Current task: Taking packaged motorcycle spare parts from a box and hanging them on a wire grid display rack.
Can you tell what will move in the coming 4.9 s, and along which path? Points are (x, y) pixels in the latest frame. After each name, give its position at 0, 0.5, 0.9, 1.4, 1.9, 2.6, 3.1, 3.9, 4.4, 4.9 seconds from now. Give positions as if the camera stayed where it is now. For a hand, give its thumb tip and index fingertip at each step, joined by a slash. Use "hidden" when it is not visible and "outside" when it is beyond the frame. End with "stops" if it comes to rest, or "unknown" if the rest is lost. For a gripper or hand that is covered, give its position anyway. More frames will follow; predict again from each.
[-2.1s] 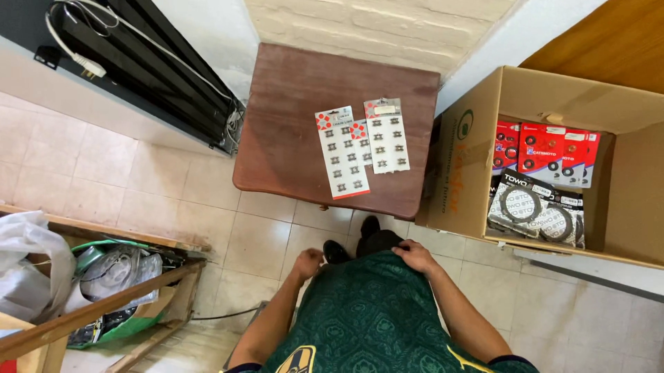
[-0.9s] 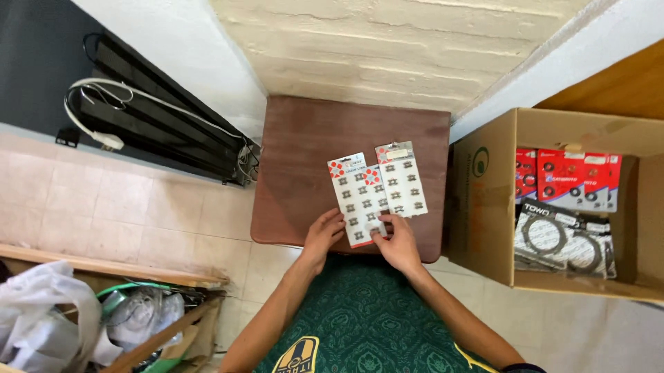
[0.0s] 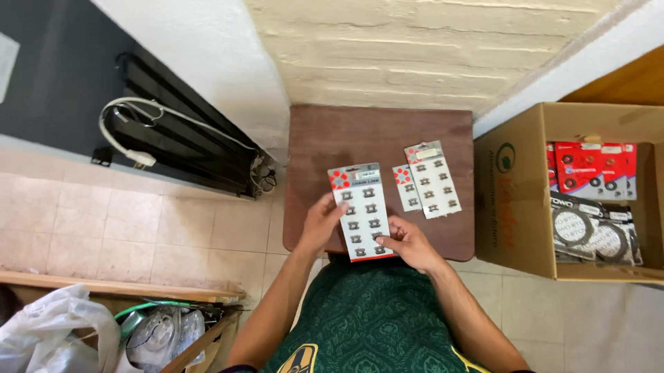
large white card of ten chain links: (362, 212) (340, 226) (344, 230) (375, 226) (351, 289) outside outside outside outside outside
left hand: (352, 204)/(346, 193) (326, 192)/(329, 187) (327, 207)/(329, 204) (335, 202)/(340, 206) (303, 326)/(303, 328) outside outside outside outside outside
right hand: (372, 238)/(376, 231) (349, 248)/(352, 240) (359, 255)/(352, 240) (410, 251)/(395, 240) (389, 285)/(371, 276) outside outside outside outside outside

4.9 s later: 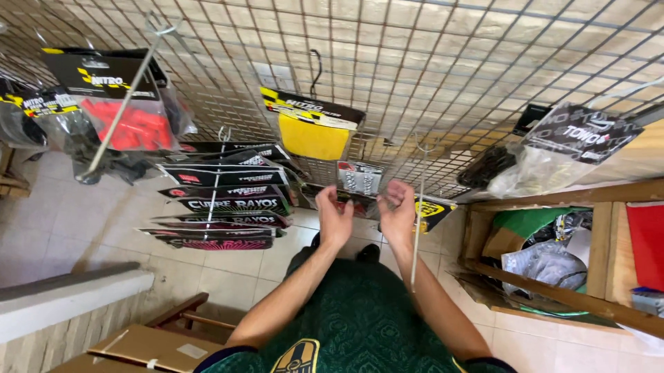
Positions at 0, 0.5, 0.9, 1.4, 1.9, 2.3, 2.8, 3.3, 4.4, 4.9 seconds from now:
left hand: (349, 202)/(335, 187) (368, 253)/(364, 251) (362, 266)/(362, 264) (345, 278)/(339, 279) (343, 311)/(337, 312) outside outside outside outside outside
right hand: (378, 197)/(395, 182) (389, 273)/(388, 276) (394, 315)/(388, 321) (337, 361)/outside (258, 372)/(264, 368) outside outside outside outside outside

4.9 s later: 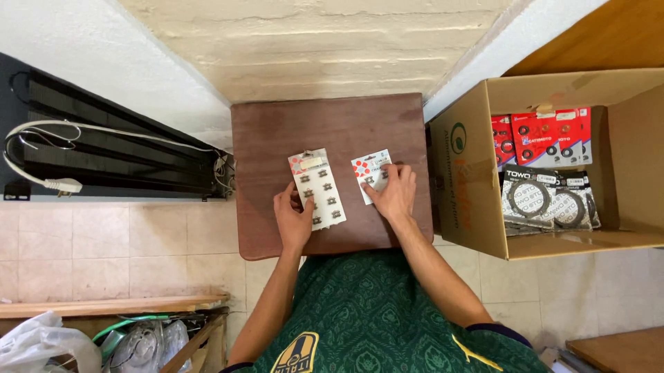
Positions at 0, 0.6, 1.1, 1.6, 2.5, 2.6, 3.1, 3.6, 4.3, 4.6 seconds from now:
small white card of four chain links: (372, 175) (371, 179) (349, 205) (327, 207) (320, 267) (305, 285) (252, 360) outside outside outside
left hand: (311, 200)/(291, 186) (350, 209)/(343, 187) (346, 203)/(346, 212) (323, 204)/(323, 210) (302, 278)/(301, 276) (287, 301)/(284, 298) outside outside outside outside
right hand: (366, 189)/(384, 171) (360, 189)/(381, 180) (344, 217)/(362, 199) (326, 219)/(338, 197) (314, 270)/(301, 236) (298, 293)/(286, 267) outside/(242, 366) outside outside outside

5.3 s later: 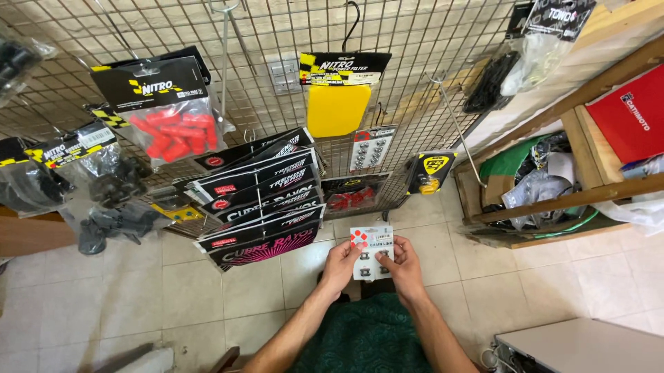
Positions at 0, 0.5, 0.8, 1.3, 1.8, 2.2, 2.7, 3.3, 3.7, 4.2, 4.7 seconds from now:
small white card of four chain links: (371, 253) (381, 193) (377, 164) (370, 163) (365, 158) (365, 158) (365, 158) (365, 158) (365, 158) hidden hidden
left hand: (365, 243)/(369, 249) (369, 184)/(364, 171) (364, 156)/(355, 135) (355, 155)/(350, 152) (361, 233)/(365, 228) (342, 243)/(348, 241) (331, 271)/(340, 274) (354, 266)/(358, 267) (435, 318)/(437, 321) outside outside
right hand: (372, 256)/(385, 236) (398, 176)/(395, 179) (390, 145)/(389, 150) (385, 142)/(383, 146) (395, 224)/(396, 225) (434, 281)/(427, 284) (375, 300)/(376, 295) (380, 347)/(381, 345) outside outside outside

